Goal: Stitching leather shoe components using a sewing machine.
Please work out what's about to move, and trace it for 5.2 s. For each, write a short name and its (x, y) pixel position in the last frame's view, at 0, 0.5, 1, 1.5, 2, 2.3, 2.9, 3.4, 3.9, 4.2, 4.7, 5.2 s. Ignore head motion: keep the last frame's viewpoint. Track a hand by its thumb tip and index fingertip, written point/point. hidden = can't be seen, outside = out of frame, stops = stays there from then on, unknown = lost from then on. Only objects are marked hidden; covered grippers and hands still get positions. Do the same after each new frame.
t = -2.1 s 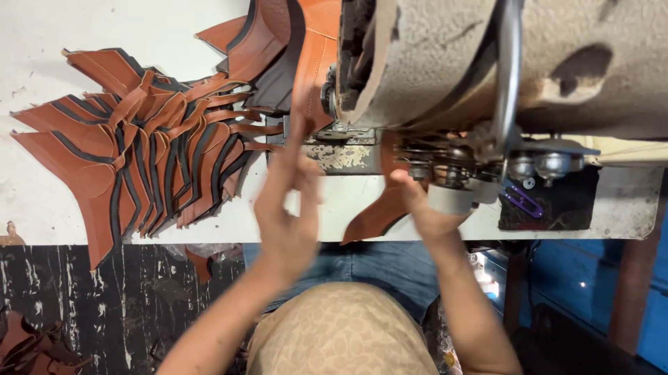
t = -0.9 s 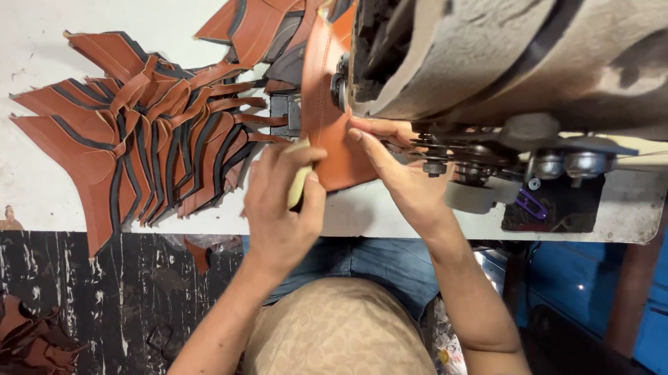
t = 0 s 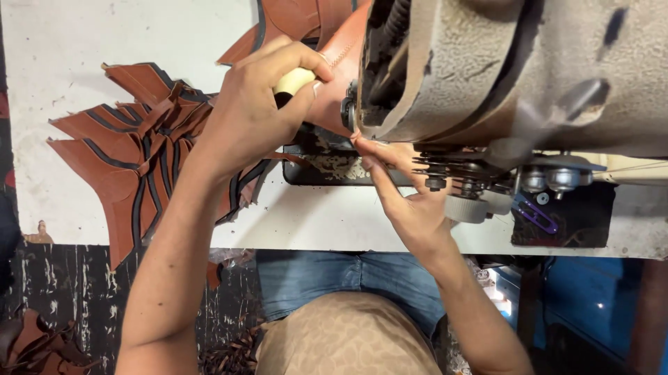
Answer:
brown leather shoe upper with black trim: (334, 89) (291, 127) (307, 148) (323, 123) (358, 102) (358, 93) (295, 76) (295, 76) (295, 76) (295, 76) (295, 76) hidden
brown leather shoe upper with black trim: hidden hidden hidden hidden hidden hidden (431, 211) (330, 205) (321, 173) (322, 157) (330, 125) (323, 95)
left hand: (313, 88)/(318, 75) (305, 148)/(307, 139) (334, 175)/(322, 152) (344, 209)/(305, 161) (335, 177)/(318, 120) (332, 158)/(321, 104) (331, 216)/(324, 195) (335, 205)/(323, 164) (337, 182)/(330, 171) (324, 197)/(319, 191) (309, 126)/(315, 111) (299, 95)/(310, 85)
right hand: (361, 160)/(359, 140) (398, 157)/(386, 132) (360, 158)/(358, 143) (379, 164)/(381, 151) (651, 178)/(652, 170) (663, 198)/outside (439, 174)/(445, 160) (366, 171)/(364, 151) (357, 164)/(356, 147) (363, 163)/(360, 147) (361, 162)/(358, 147) (366, 165)/(362, 150)

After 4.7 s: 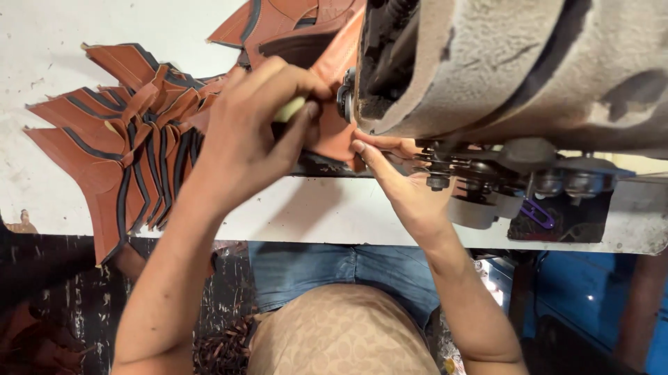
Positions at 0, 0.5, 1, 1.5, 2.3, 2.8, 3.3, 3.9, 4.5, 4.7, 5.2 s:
brown leather shoe upper with black trim: (334, 104) (327, 70) (299, 128) (303, 116) (344, 67) (334, 64) (334, 64) (334, 64) (334, 64) hidden hidden
brown leather shoe upper with black trim: hidden hidden hidden hidden hidden (349, 211) (339, 196) (337, 150) (340, 112) (341, 90) (305, 94)
left hand: (309, 108)/(316, 92) (298, 74)/(310, 64) (316, 164)/(316, 155) (343, 198)/(298, 150) (323, 134)/(311, 78) (337, 188)/(301, 135) (321, 160)/(317, 110) (330, 186)/(326, 166) (327, 100)/(333, 79) (336, 79)/(339, 60) (301, 118)/(305, 110)
right hand: (363, 149)/(360, 133) (369, 151)/(365, 135) (371, 153)/(371, 137) (361, 152)/(361, 134) (480, 162)/(489, 159) (374, 168)/(379, 146) (360, 158)/(358, 141) (368, 153)/(364, 135) (366, 150)/(357, 144) (364, 153)/(357, 143) (395, 157)/(395, 140)

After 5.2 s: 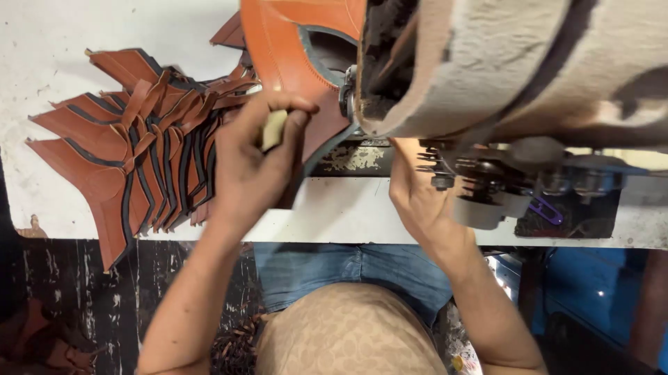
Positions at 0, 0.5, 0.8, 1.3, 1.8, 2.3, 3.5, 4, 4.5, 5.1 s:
brown leather shoe upper with black trim: (311, 94) (317, 141) (326, 134) (336, 96) (336, 64) (336, 68) hidden hidden hidden hidden
brown leather shoe upper with black trim: hidden hidden hidden hidden hidden (357, 190) (342, 149) (344, 115) (338, 88) (305, 111)
left hand: (307, 119)/(311, 111) (334, 169)/(325, 149) (350, 207)/(297, 159) (338, 185)/(306, 128) (323, 145)/(311, 82) (340, 185)/(327, 144) (331, 184)/(326, 161) (323, 109)/(326, 96) (316, 78)/(324, 61) (293, 123)/(296, 118)
right hand: (404, 156)/(404, 138) (365, 158)/(362, 141) (368, 157)/(365, 139) (459, 138)/(441, 122) (516, 159)/(486, 146) (381, 167)/(380, 145) (374, 151)/(368, 133) (373, 150)/(365, 140) (378, 157)/(370, 144) (408, 162)/(392, 119)

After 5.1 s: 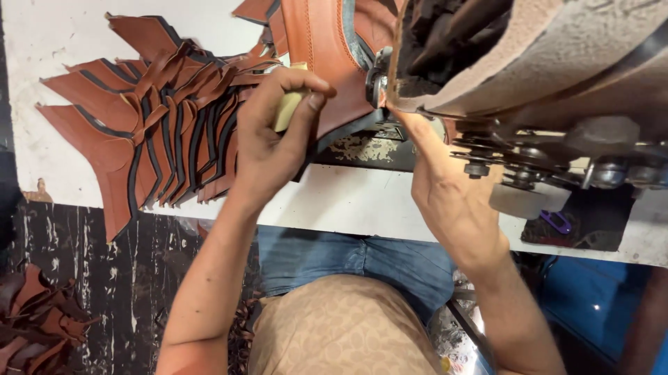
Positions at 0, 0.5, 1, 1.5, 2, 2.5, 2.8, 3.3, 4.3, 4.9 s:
brown leather shoe upper with black trim: (334, 83) (324, 114) (352, 96) (365, 64) (365, 56) (365, 56) hidden hidden hidden hidden
brown leather shoe upper with black trim: hidden hidden hidden (464, 188) (378, 185) (377, 166) (363, 127) (367, 109) (353, 46) (344, 108)
left hand: (319, 95)/(323, 91) (342, 146)/(338, 128) (366, 197)/(327, 142) (345, 146)/(330, 80) (376, 182)/(350, 129) (360, 138)/(358, 94) (377, 165)/(355, 170) (342, 131)/(348, 105) (335, 70)/(334, 53) (362, 149)/(354, 126)
right hand: (433, 145)/(421, 99) (384, 140)/(383, 121) (391, 138)/(389, 119) (495, 136)/(477, 139) (387, 187)/(424, 142) (395, 137)/(394, 116) (397, 135)/(395, 117) (399, 133)/(392, 118) (433, 133)/(427, 111) (393, 136)/(394, 117)

